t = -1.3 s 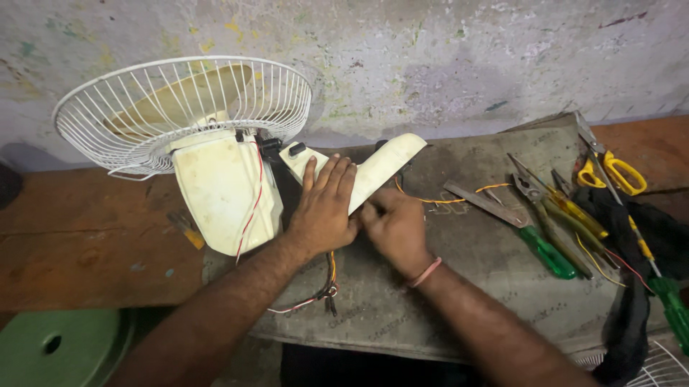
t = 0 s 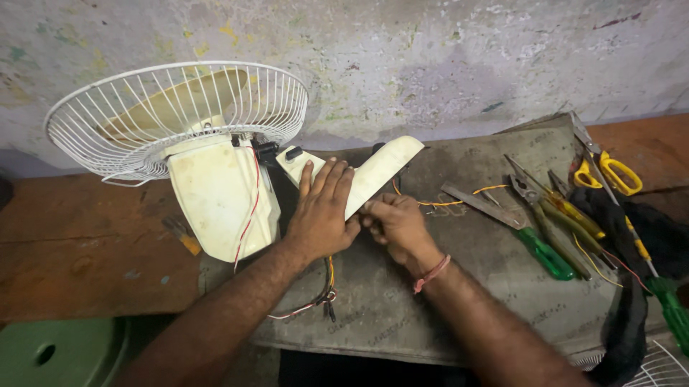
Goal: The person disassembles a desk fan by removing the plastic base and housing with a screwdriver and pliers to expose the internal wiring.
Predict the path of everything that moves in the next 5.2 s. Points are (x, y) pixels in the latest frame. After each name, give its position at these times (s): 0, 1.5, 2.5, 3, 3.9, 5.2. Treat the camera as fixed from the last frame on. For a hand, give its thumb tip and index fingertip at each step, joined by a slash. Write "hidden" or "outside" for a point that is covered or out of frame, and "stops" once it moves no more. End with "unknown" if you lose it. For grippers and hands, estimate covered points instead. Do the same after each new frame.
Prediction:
metal base plate: hidden (396, 208) (418, 223) (428, 205) (444, 213) (447, 214)
black cloth rag: (635, 242) (635, 242) (635, 242) (635, 242) (638, 237) (480, 159)
left hand: (352, 219)/(349, 169) (371, 252)/(373, 204) (394, 280)/(386, 274) (403, 271)/(402, 259) (430, 201)/(439, 198) (437, 201)/(441, 189)
right hand: (367, 204)/(367, 212) (433, 196)/(434, 186) (505, 182)/(510, 180) (464, 193)/(454, 187) (661, 250)/(673, 226) (477, 180)/(494, 160)

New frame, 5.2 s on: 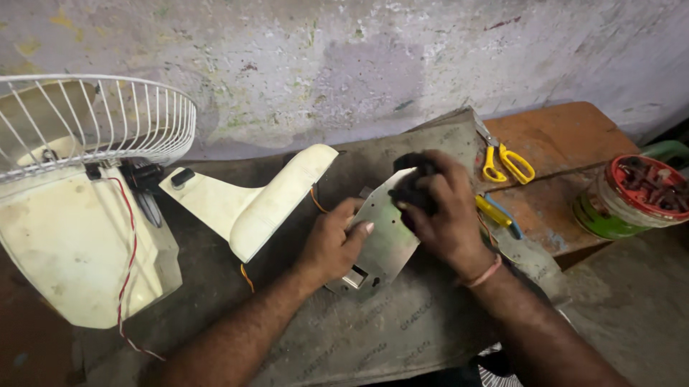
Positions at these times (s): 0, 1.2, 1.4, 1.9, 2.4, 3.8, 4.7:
cream desk fan with wire guard: (91, 204) (91, 204) (91, 204) (91, 204) (91, 204) (61, 211) (1, 207)
metal base plate: (382, 236) (375, 234) (381, 235) (385, 215) (370, 238) (437, 204) (437, 204)
black cloth rag: (415, 188) (431, 191) (422, 179) (413, 236) (403, 224) (475, 227) (521, 236)
left hand: (370, 223)/(373, 209) (361, 217)/(374, 209) (366, 223)/(376, 212) (360, 212)/(371, 212) (356, 214)/(368, 212) (274, 196)/(272, 139) (225, 193)/(185, 89)
right hand: (410, 202)/(426, 181) (442, 200)/(444, 174) (419, 173)/(430, 163) (381, 272)/(364, 256) (398, 257)/(386, 235) (467, 235)/(479, 217) (440, 284)/(455, 256)

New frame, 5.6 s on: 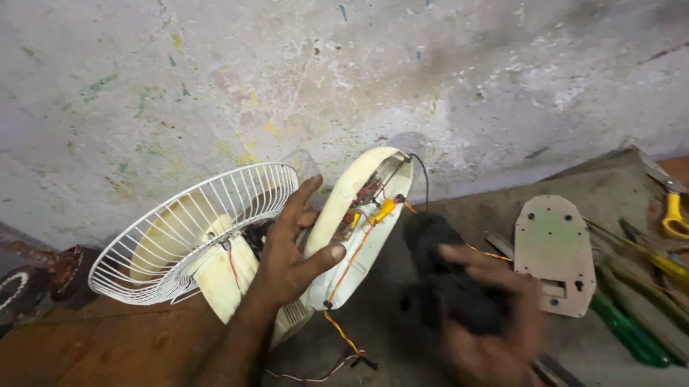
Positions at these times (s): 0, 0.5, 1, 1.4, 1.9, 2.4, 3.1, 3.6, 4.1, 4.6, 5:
black cloth rag: (458, 279) (373, 270) (358, 273) (339, 292) (381, 286) (385, 264) (388, 249) (436, 263) (382, 266) (355, 308) (334, 316)
right hand: (442, 288)/(478, 277) (341, 332)/(328, 285) (336, 318)/(333, 280) (337, 318)/(331, 282) (395, 290)/(404, 275) (366, 317)/(355, 270) (385, 290)/(366, 258) (443, 289)/(469, 248) (365, 331)/(358, 304) (369, 307)/(375, 255) (336, 320)/(321, 280)

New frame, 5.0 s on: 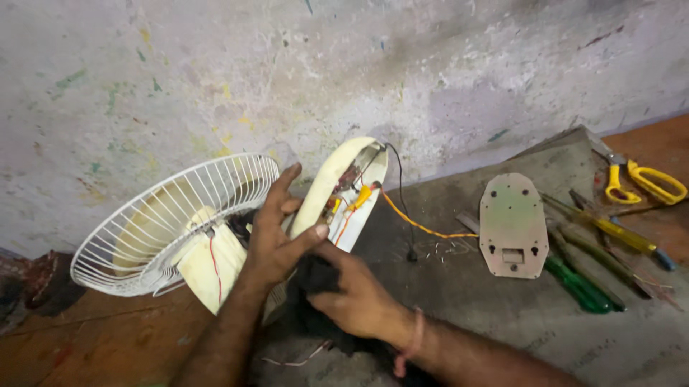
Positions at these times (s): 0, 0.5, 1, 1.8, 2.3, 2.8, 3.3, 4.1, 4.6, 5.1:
cream desk fan with wire guard: (221, 244) (220, 244) (219, 242) (223, 242) (223, 239) (218, 238) (223, 238) (220, 234) (230, 240) (230, 232)
black cloth rag: (318, 290) (382, 199) (360, 191) (381, 185) (414, 210) (509, 202) (606, 194) stops
left hand: (321, 228)/(294, 167) (326, 229)/(297, 167) (323, 229)/(295, 168) (322, 229)/(294, 166) (320, 226)/(293, 164) (319, 229)/(292, 167) (321, 230)/(294, 168) (321, 229)/(294, 166) (324, 232)/(300, 172) (357, 178)/(333, 142)
right hand: (319, 297)/(304, 261) (390, 198)/(408, 176) (350, 223)/(343, 198) (390, 181)/(396, 161) (429, 207)/(431, 180) unknown

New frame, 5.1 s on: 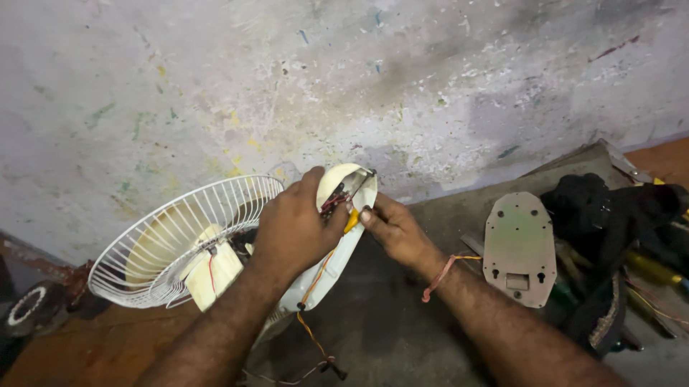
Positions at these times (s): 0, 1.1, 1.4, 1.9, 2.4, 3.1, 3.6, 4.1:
left hand: (343, 205)/(320, 171) (337, 195)/(312, 190) (326, 225)/(303, 190) (326, 213)/(303, 208) (325, 216)/(306, 194) (317, 213)/(300, 210) (320, 220)/(298, 212) (336, 249)/(305, 195)
right hand: (362, 213)/(350, 203) (361, 219)/(351, 204) (363, 220)/(353, 199) (363, 221)/(353, 202) (363, 221)/(354, 202) (363, 224)/(353, 204) (361, 231)/(352, 206) (359, 218)/(358, 203)

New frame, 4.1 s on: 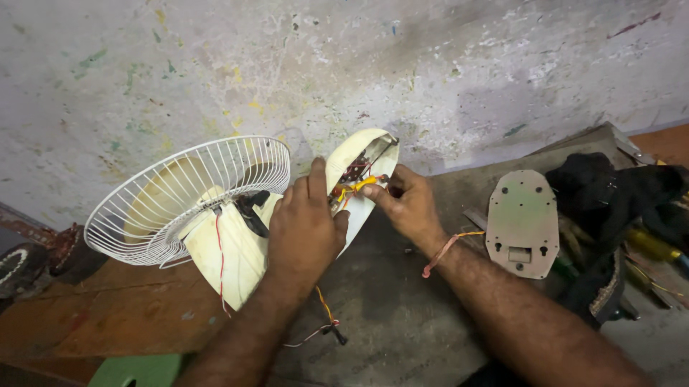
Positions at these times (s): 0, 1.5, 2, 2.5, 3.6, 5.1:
cream desk fan with wire guard: (231, 224) (231, 227) (229, 227) (226, 228) (225, 226) (219, 233)
metal base plate: (522, 224) (522, 224) (522, 224) (522, 224) (514, 208) (559, 231)
green-handled screwdriver: (567, 269) (567, 269) (567, 269) (567, 269) hidden (592, 184)
left hand: (346, 218)/(317, 160) (314, 288)/(282, 260) (328, 222)/(303, 157) (312, 221)/(300, 165) (316, 217)/(304, 166) (327, 217)/(328, 163)
right hand: (369, 189)/(367, 173) (375, 201)/(366, 175) (390, 187)/(380, 172) (444, 174)/(448, 165) (518, 263)/(509, 245) (587, 181)/(585, 173)

